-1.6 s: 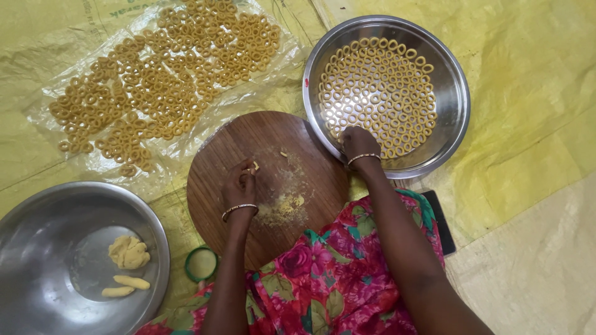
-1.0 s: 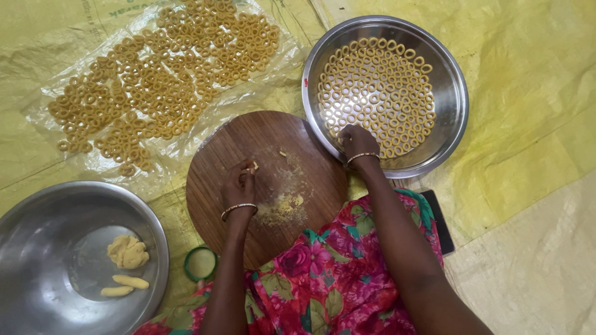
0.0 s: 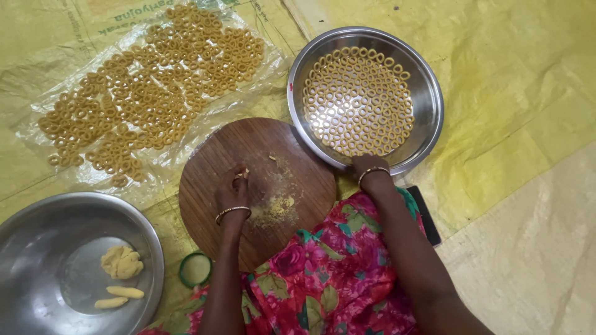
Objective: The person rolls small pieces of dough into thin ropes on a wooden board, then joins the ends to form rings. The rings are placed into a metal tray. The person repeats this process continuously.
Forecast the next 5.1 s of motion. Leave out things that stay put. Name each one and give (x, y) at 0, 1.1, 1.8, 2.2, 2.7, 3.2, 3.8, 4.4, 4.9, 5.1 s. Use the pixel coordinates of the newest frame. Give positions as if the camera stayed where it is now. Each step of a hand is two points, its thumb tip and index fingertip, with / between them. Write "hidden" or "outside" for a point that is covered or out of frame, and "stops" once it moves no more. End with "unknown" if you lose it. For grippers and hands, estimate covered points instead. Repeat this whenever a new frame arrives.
left hand: (245, 173)/(243, 165) (226, 176)/(223, 169) (247, 176)/(246, 169) (245, 176)/(243, 169) (245, 177)/(245, 173) (249, 177)/(249, 171) (240, 173)/(239, 167) (237, 173)/(237, 168) (233, 175)/(233, 169) (218, 172)/(218, 167)
right hand: (354, 172)/(356, 164) (241, 171)/(240, 163) (258, 163)/(256, 161) (256, 168)/(253, 163) (257, 163)/(250, 162) (256, 166)/(255, 161) (312, 110)/(314, 107) stops

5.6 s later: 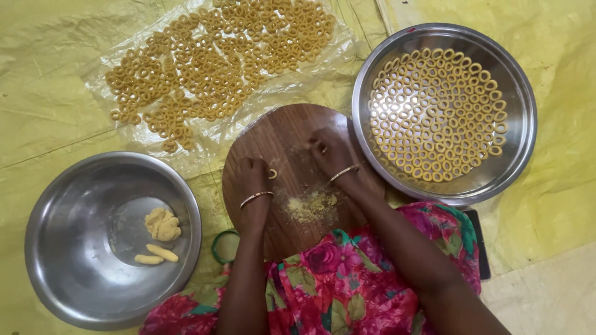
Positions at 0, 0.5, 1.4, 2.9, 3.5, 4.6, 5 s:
thick dough log: (163, 252) (163, 252) (163, 252) (163, 252) (163, 252) (249, 204) (283, 184)
small dough ring: (272, 174) (286, 164) hidden hidden hidden hidden hidden
small dough scrap: (324, 152) (324, 152) (324, 152) (324, 152) hidden (324, 184) hidden
left hand: (264, 173)/(265, 168) (283, 162)/(278, 156) (283, 161)/(280, 151) (270, 160)/(270, 154) (234, 190)/(230, 181) (150, 226)/(111, 219) (284, 187)/(270, 173)
right hand: (311, 147)/(312, 141) (294, 162)/(292, 158) (375, 122)/(374, 121) (381, 126)/(376, 125) (323, 163)/(324, 156) (322, 193)/(320, 186) (306, 191)/(296, 187)

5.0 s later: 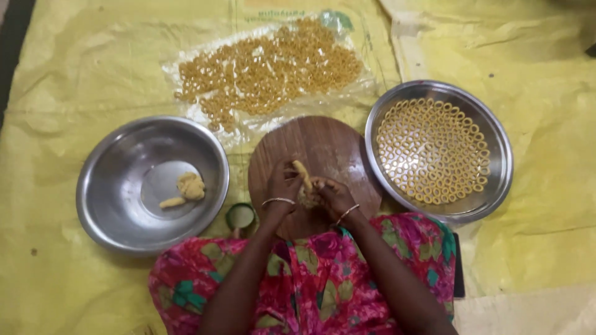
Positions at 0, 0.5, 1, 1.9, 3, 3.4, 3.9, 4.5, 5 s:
thick dough log: (304, 175) (323, 174) (326, 170) (322, 174) hidden hidden (327, 179) (327, 178) (321, 174)
left hand: (304, 177)/(295, 163) (312, 184)/(314, 166) (300, 173)/(299, 161) (293, 169)/(291, 160) (283, 163)/(282, 155) stops
right hand: (321, 185)/(312, 183) (329, 176)/(318, 175) (335, 169)/(331, 160) (325, 179)/(326, 167) (310, 193)/(317, 164) (306, 188)/(314, 161) (302, 207)/(305, 181) (329, 189)/(329, 171) (303, 158)/(314, 130)

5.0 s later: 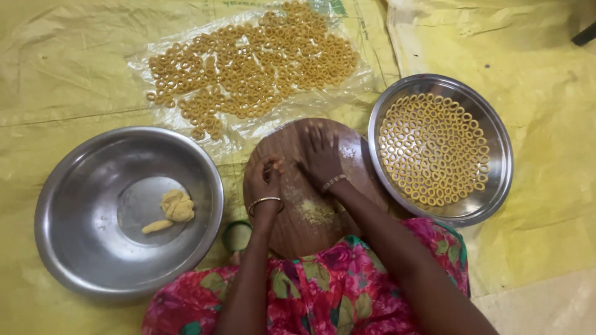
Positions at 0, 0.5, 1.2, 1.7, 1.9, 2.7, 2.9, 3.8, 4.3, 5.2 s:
thick dough log: (318, 178) (311, 173) (325, 187) (317, 180) (314, 176) (318, 180) (319, 184) (318, 188) (310, 181) (295, 169)
right hand: (295, 160)/(306, 129) (306, 177)/(306, 149) (325, 218)/(324, 188) (295, 152)/(301, 124) (303, 201)/(304, 168) (326, 181)/(324, 169) (324, 202)/(323, 176) (310, 224)/(304, 196) (282, 176)/(284, 148) (293, 180)/(300, 147)

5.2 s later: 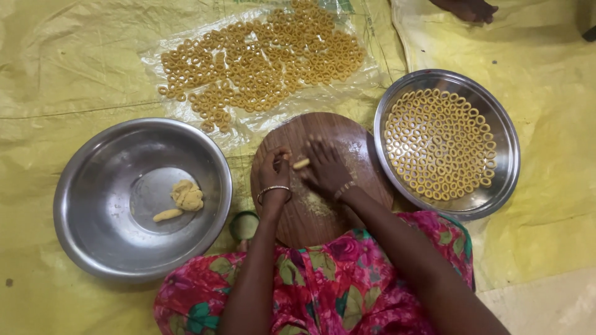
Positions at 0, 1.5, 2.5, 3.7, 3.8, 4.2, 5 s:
thick dough log: (304, 164) (321, 149) (311, 175) (312, 166) (309, 177) (310, 163) (309, 179)
left hand: (287, 154)/(287, 148) (285, 155)/(285, 146) (268, 148)/(267, 140) stops
right hand: (302, 174)/(308, 143) (286, 168)/(287, 143) (284, 212)/(282, 184) (279, 197)/(276, 173) (284, 214)/(281, 188) (279, 184)/(277, 161) (285, 216)/(285, 186)

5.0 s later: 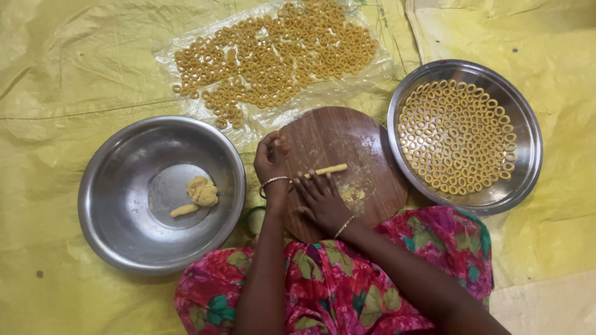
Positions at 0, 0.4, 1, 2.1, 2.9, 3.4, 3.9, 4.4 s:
thick dough log: (322, 171) (320, 160) (321, 161) (321, 155) (326, 173) (324, 169) (324, 159) (324, 153)
right hand: (298, 208)/(298, 179) (296, 182)/(297, 156) (298, 185)/(299, 158) (301, 170)/(303, 144) (315, 203)/(314, 176) (315, 197)/(317, 168) (312, 179)/(315, 150) (312, 161)/(316, 134)

